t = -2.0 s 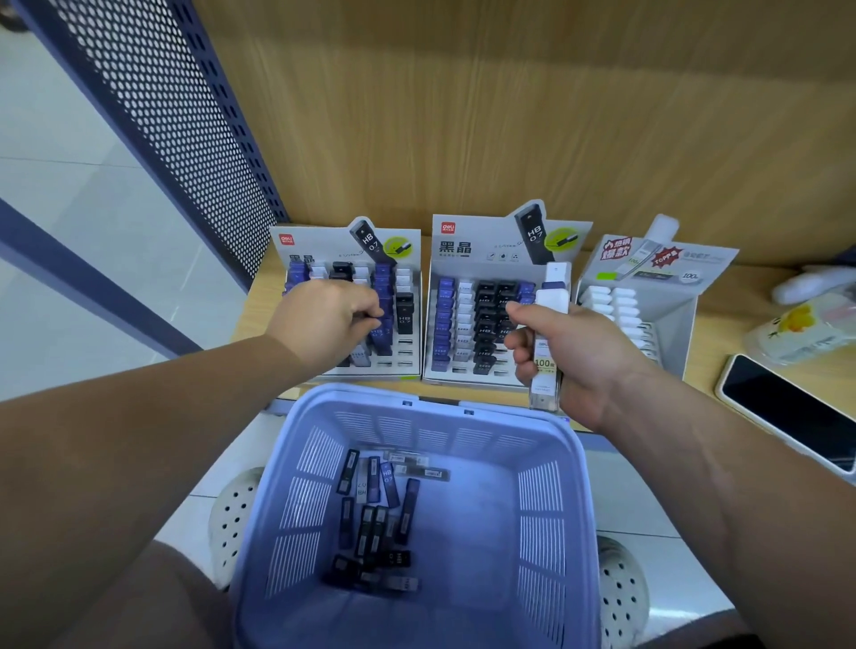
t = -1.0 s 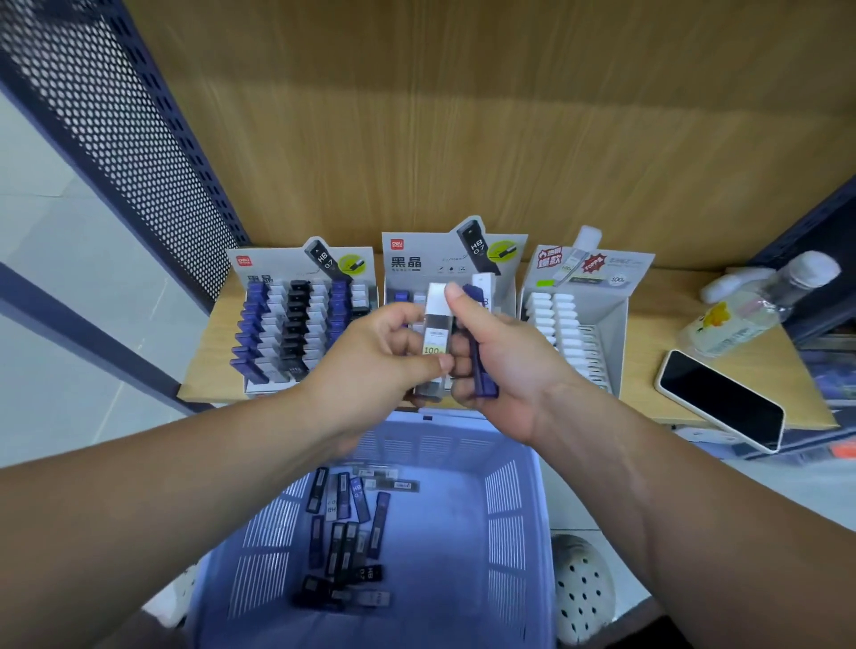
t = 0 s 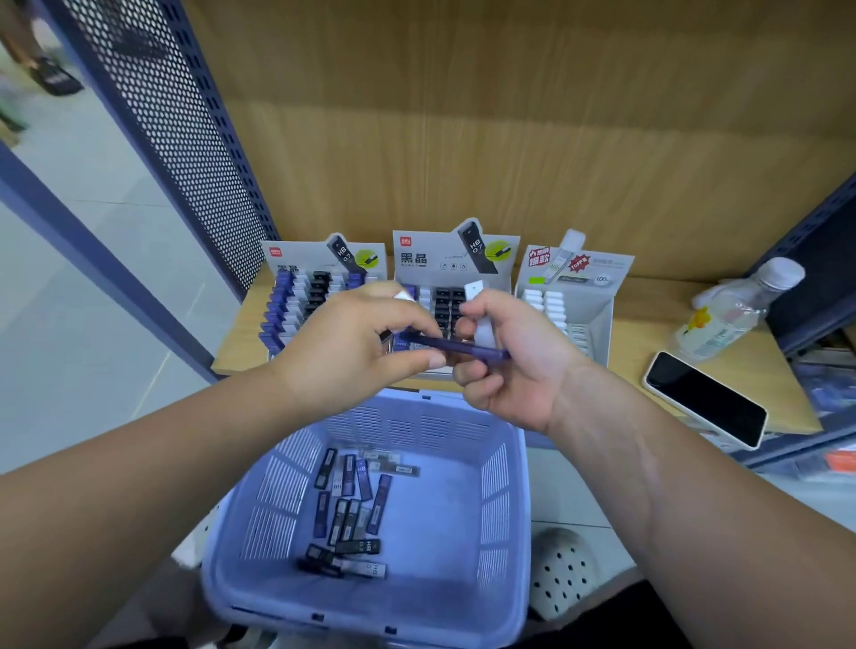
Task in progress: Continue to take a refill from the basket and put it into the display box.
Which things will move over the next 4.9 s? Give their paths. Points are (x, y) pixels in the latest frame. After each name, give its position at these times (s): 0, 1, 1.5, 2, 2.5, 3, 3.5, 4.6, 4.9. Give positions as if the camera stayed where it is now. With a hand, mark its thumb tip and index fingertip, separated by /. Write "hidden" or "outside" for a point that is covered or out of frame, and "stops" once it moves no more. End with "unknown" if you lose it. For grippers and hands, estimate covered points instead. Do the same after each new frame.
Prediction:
white-capped lead refill case: (401, 301) (261, 374) (245, 372) (257, 370) (344, 335) (499, 317) (560, 289) (573, 307) (578, 307)
purple lead refill case: (452, 347) (370, 332) (358, 338) (355, 345) hidden hidden hidden hidden hidden
gray lead refill case: (479, 308) (392, 278) (367, 309) (356, 329) (482, 288) (588, 314) (605, 302) (613, 330) (609, 322)
left hand: (444, 356)/(442, 337) (284, 334)/(304, 312) (254, 340)/(271, 332) (259, 341)/(270, 341) (353, 307)/(368, 314) (504, 305)/(517, 304) (568, 267)/(565, 272) (573, 295)/(566, 299) (579, 304)/(567, 301)
right hand: (456, 315)/(469, 334) (369, 300)/(374, 300) (362, 318)/(368, 319) (353, 336)/(361, 342) (484, 291)/(482, 296) (598, 323)/(590, 318) (607, 304)/(605, 306) (618, 331)/(612, 331) (614, 322)/(611, 325)

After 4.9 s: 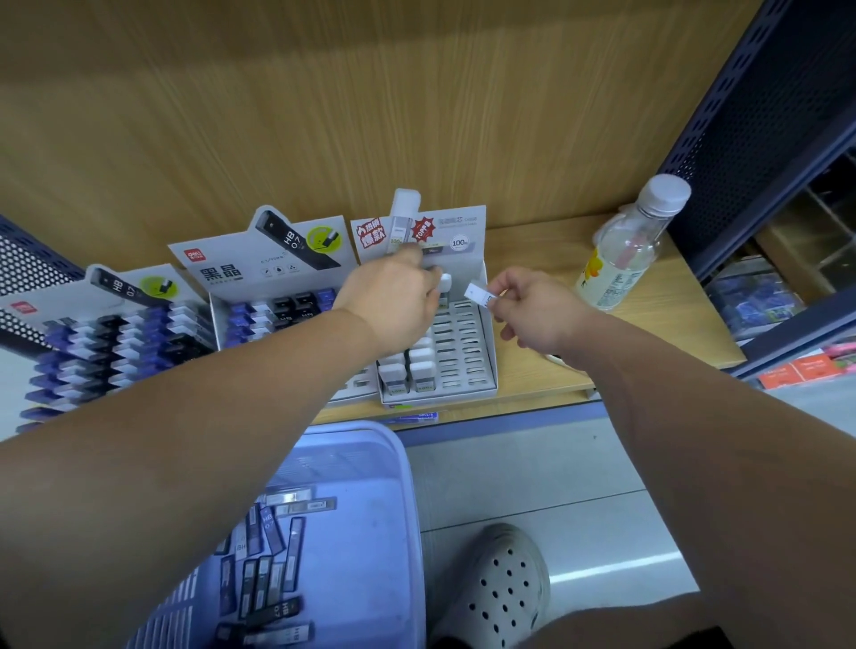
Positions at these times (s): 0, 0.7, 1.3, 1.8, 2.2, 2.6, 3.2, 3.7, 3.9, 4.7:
gray lead refill case: (483, 297) (312, 340) (166, 361) (166, 370) (179, 376) stops
bunch of lead refill cases: (261, 624) (261, 624) (261, 624) (261, 624) (261, 624) (261, 624) (254, 628) (253, 630) (249, 633) (237, 634)
left hand: (439, 284)/(432, 280) (67, 394)/(67, 333) (85, 399)/(76, 338) (85, 398)/(74, 338) (86, 397)/(76, 338) (16, 522)/(40, 483) (24, 625)/(52, 547) (31, 621)/(47, 551) (29, 627)/(46, 552) (21, 623)/(46, 549)
right hand: (487, 296)/(486, 300) (309, 333)/(287, 303) (172, 341)/(173, 335) (174, 355)/(171, 352) (192, 365)/(182, 363) (211, 509)/(223, 518) (261, 615)/(270, 606) (250, 640)/(270, 608) (249, 635)/(263, 617) (225, 637)/(250, 638)

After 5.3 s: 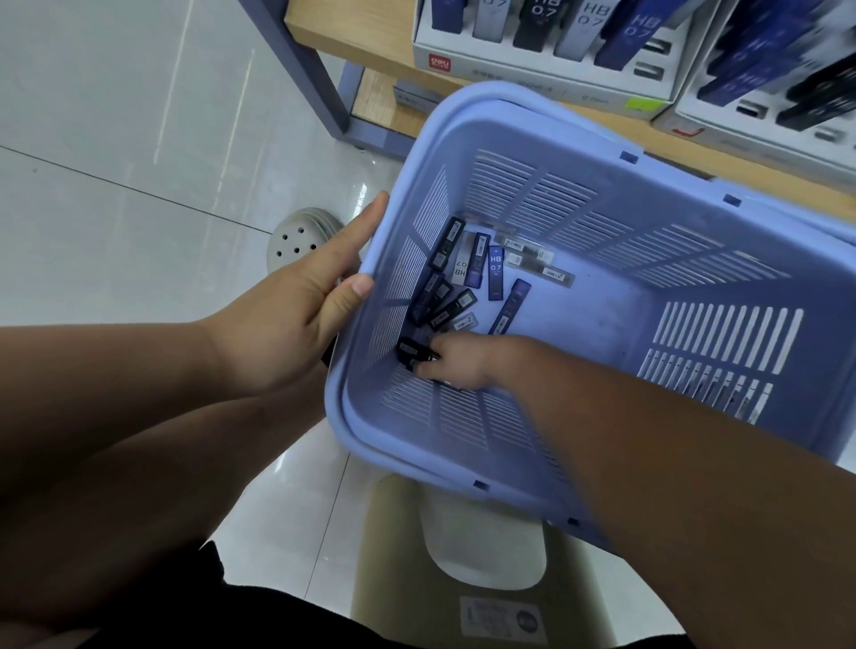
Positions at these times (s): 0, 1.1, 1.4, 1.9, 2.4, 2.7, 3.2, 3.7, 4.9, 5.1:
bunch of lead refill cases: (420, 356) (489, 285) (521, 180) (446, 214) (441, 185) (467, 182) (343, 192) (337, 199) (345, 164) (393, 182)
purple lead refill case: (510, 308) (510, 308) (510, 308) (510, 308) (510, 308) (510, 308) (510, 308) (510, 308) (502, 304) (524, 278)
gray lead refill case: hidden (536, 401) (536, 401) (536, 401) (536, 401) (536, 401) (536, 401) (522, 390) (492, 321) (529, 306)
left hand: (370, 277)/(385, 187) (446, 172)/(446, 202) (545, 176)/(567, 228) (487, 185)/(498, 214) (477, 144)/(498, 170) (515, 138)/(536, 156) (386, 165)/(387, 175) (387, 167)/(383, 181) (395, 125)/(389, 140) (460, 156)/(451, 169)
right hand: (413, 365)/(433, 355) (481, 305)/(487, 313) (503, 202)/(497, 210) (433, 256)/(479, 279) (511, 173)/(548, 195) (527, 150)/(516, 178) (527, 378)/(531, 371) (525, 383)/(534, 379) (483, 306)/(501, 307) (504, 276)/(515, 277)

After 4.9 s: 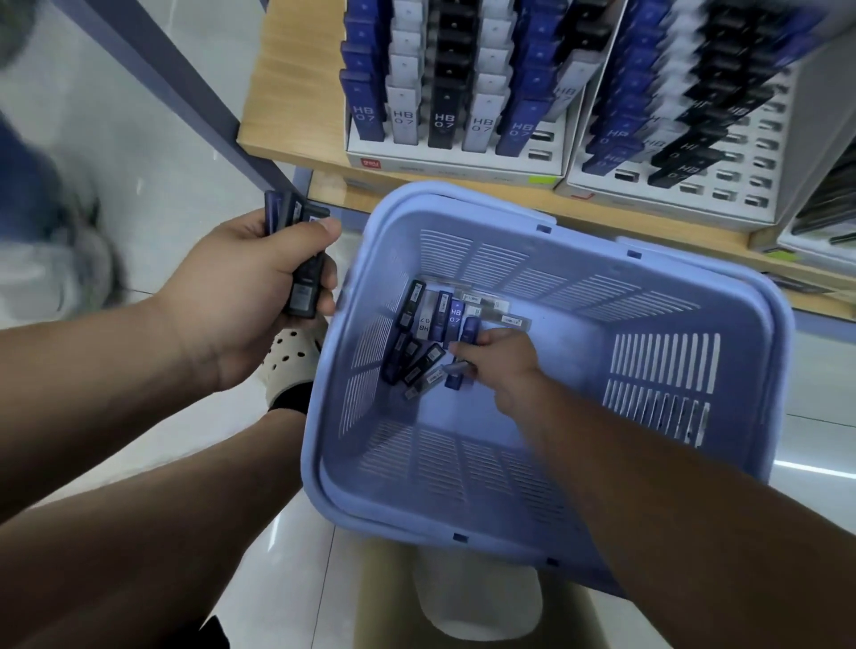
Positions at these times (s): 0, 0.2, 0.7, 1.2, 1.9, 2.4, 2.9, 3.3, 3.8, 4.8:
bunch of lead refill cases: (298, 252) (338, 266) (408, 300) (419, 284) (282, 266) (307, 299) stops
purple lead refill case: (463, 351) (469, 329) (471, 305) (470, 254) (295, 233) (320, 267) (321, 270) stops
gray lead refill case: (455, 368) (475, 355) (497, 393) (460, 319) (288, 287) (314, 313) stops
clear lead refill case: (502, 317) (502, 317) (502, 317) (502, 317) (491, 311) (472, 313) (468, 322) (472, 337) (470, 317) (456, 312)
left hand: (335, 220)/(332, 231) (389, 243)/(385, 251) (458, 272)/(510, 291) (457, 254)/(494, 274) (322, 286)/(317, 247) (352, 305)/(359, 291) stops
right hand: (447, 354)/(462, 353) (454, 328)/(464, 328) (441, 295)/(461, 286) (471, 289)/(492, 208) (477, 317)/(506, 295) (443, 330)/(491, 303) (461, 335)/(494, 323) (461, 334)/(487, 332) (467, 330)/(485, 335) (426, 315)/(462, 324)

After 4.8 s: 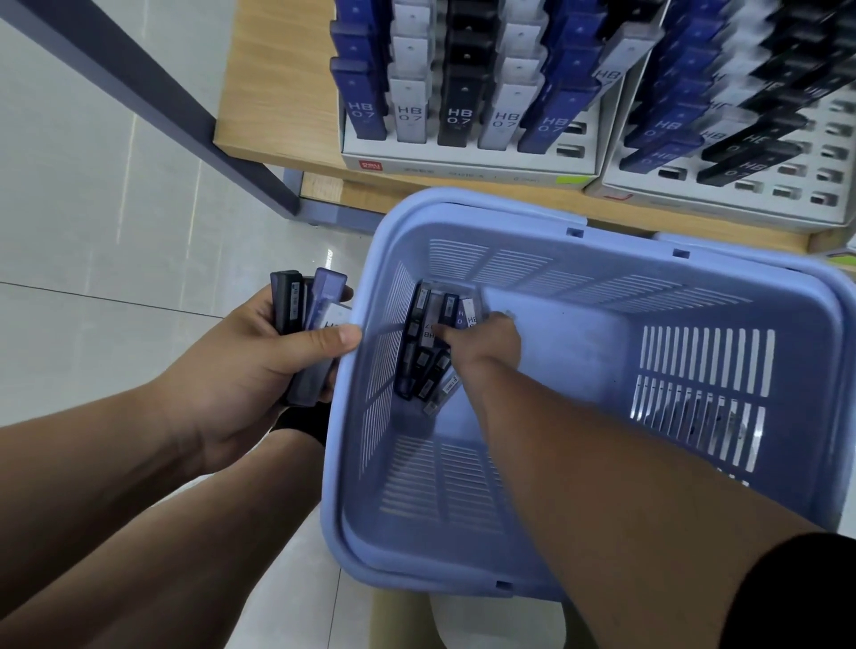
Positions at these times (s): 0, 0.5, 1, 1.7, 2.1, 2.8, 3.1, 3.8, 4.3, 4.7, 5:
bunch of lead refill cases: (309, 329) (309, 329) (308, 331) (310, 329) (310, 328) (359, 334) (828, 623) hidden outside outside hidden
purple lead refill case: (324, 294) (324, 294) (322, 295) (324, 295) (325, 294) (388, 272) hidden hidden outside hidden hidden
gray lead refill case: (317, 355) (319, 355) (317, 355) (321, 355) (319, 354) (370, 379) outside hidden outside outside outside
clear lead refill case: (465, 314) (447, 308) (446, 309) (437, 298) (434, 301) (570, 310) hidden hidden hidden hidden hidden
clear lead refill case: hidden hidden hidden hidden hidden (595, 311) outside hidden hidden hidden hidden
left hand: (353, 341)/(358, 308) (355, 340)/(358, 307) (353, 341)/(356, 304) (356, 339)/(356, 303) (357, 339)/(357, 303) (449, 341)/(442, 312) outside unknown
right hand: (433, 320)/(472, 327) (421, 329)/(435, 332) (423, 319)/(435, 329) (412, 321)/(428, 315) (409, 325)/(418, 326) (479, 358)/(531, 363) outside unknown

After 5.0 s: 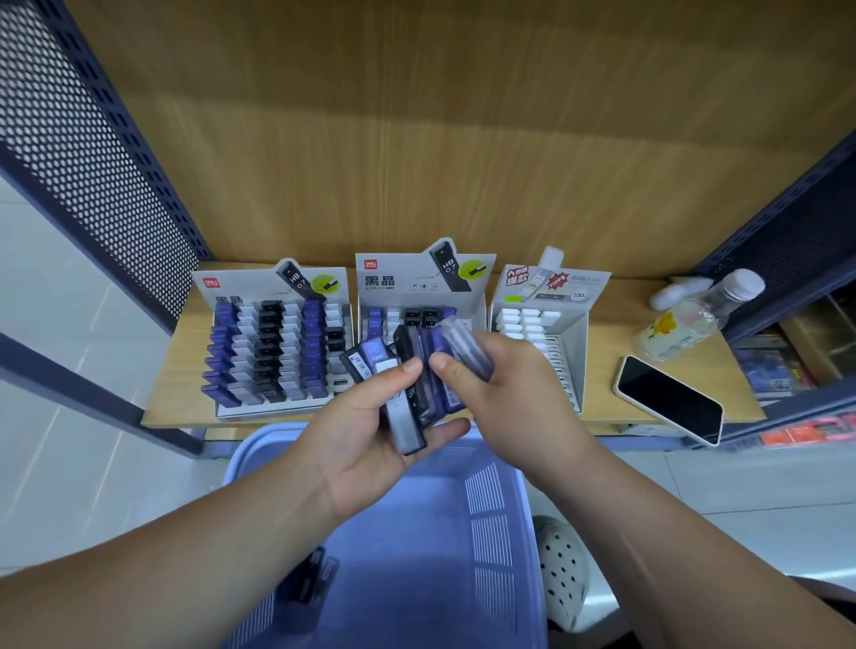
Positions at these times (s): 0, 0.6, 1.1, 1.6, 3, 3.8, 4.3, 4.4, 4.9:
bunch of lead refill cases: (401, 381) (369, 401) (374, 397) (363, 392) (268, 410) (246, 403) (238, 412) (226, 416) (186, 426)
purple lead refill case: (376, 353) (334, 374) (336, 365) (328, 364) (234, 379) (211, 374) (204, 384) (190, 389) (145, 395)
gray lead refill case: (399, 407) (356, 428) (362, 418) (351, 414) (258, 434) (238, 428) (230, 438) (216, 443) (178, 452)
clear lead refill case: (461, 348) (425, 365) (422, 361) (414, 354) (402, 382) (390, 387) stops
clear lead refill case: (475, 348) (433, 362) (460, 348) (479, 336) (418, 364) (393, 338) (367, 358) (367, 360) (325, 355)
left hand: (424, 367)/(450, 356) (387, 389)/(413, 385) (399, 383)/(422, 374) (396, 383)/(407, 374) (302, 396)/(312, 385) (283, 388)/(295, 376) (276, 399)/(286, 385) (264, 402)/(274, 387) (232, 408)/(229, 394)
right hand: (435, 353)/(455, 380) (413, 381)/(425, 409) (432, 367)/(431, 376) (435, 378)/(444, 357) (411, 375)/(425, 382) (400, 352)/(406, 336) (390, 352)/(381, 350) (382, 359)/(382, 357) (356, 355)/(353, 346)

